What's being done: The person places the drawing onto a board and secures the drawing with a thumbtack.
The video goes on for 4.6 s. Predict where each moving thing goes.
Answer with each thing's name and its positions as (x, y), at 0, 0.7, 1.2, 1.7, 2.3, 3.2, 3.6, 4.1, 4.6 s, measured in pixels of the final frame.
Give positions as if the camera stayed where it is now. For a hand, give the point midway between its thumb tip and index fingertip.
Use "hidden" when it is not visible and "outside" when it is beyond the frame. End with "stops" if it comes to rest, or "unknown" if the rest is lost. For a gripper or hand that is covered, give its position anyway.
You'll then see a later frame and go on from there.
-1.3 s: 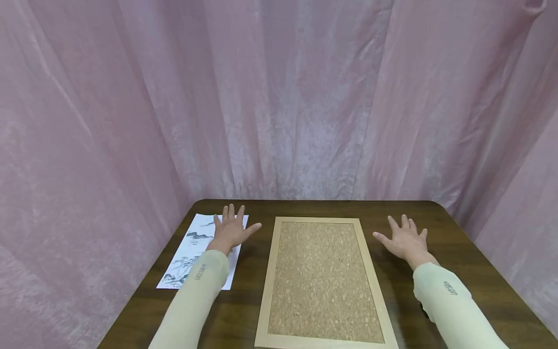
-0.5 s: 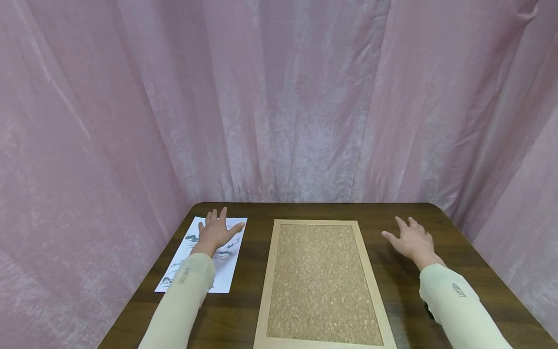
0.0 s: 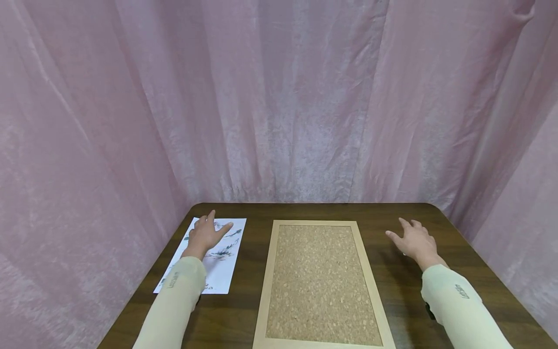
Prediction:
left hand: (220, 216) (206, 220) (193, 227) (180, 236) (176, 243) (173, 251) (172, 254) (173, 258) (174, 259)
right hand: (390, 224) (396, 226) (401, 229) (405, 232) (407, 233) (406, 242) (404, 248) stops

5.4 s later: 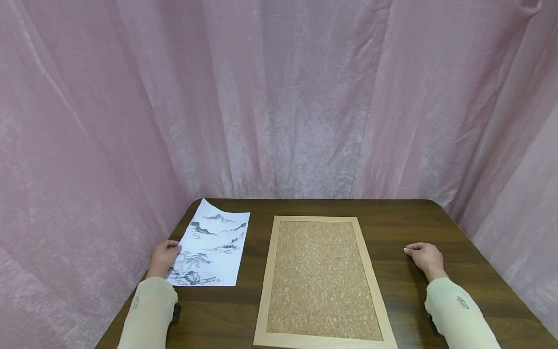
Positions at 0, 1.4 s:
ink landscape drawing on white paper: (212, 245) (241, 205)
left hand: (177, 246) (208, 215)

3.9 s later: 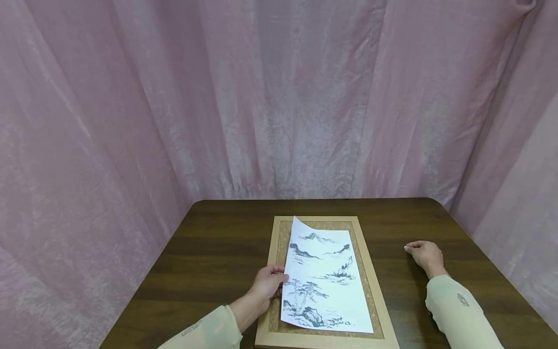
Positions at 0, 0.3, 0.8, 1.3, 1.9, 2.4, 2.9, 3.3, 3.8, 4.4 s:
small pale green thumbtack: (405, 247) (405, 247) (405, 247) (405, 247) (405, 247) (405, 247) (404, 246) (395, 239) (386, 233) (370, 226)
left hand: (286, 273) (286, 273) (281, 265) (281, 251) (286, 252) (288, 255) unknown
right hand: (404, 247) (404, 247) (404, 247) (404, 247) (404, 247) (404, 246) (403, 244) (393, 239) (382, 232) (367, 225)

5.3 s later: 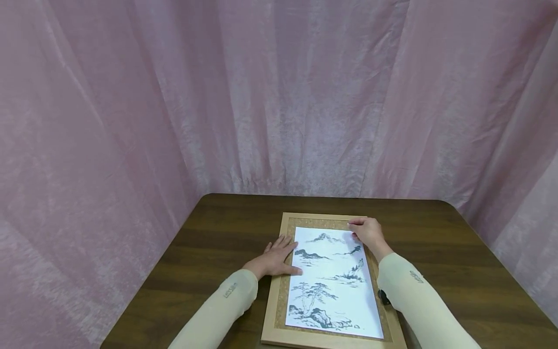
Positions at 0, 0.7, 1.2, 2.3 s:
small pale green thumbtack: (349, 225) (335, 229) stops
right hand: (345, 225) (333, 230) stops

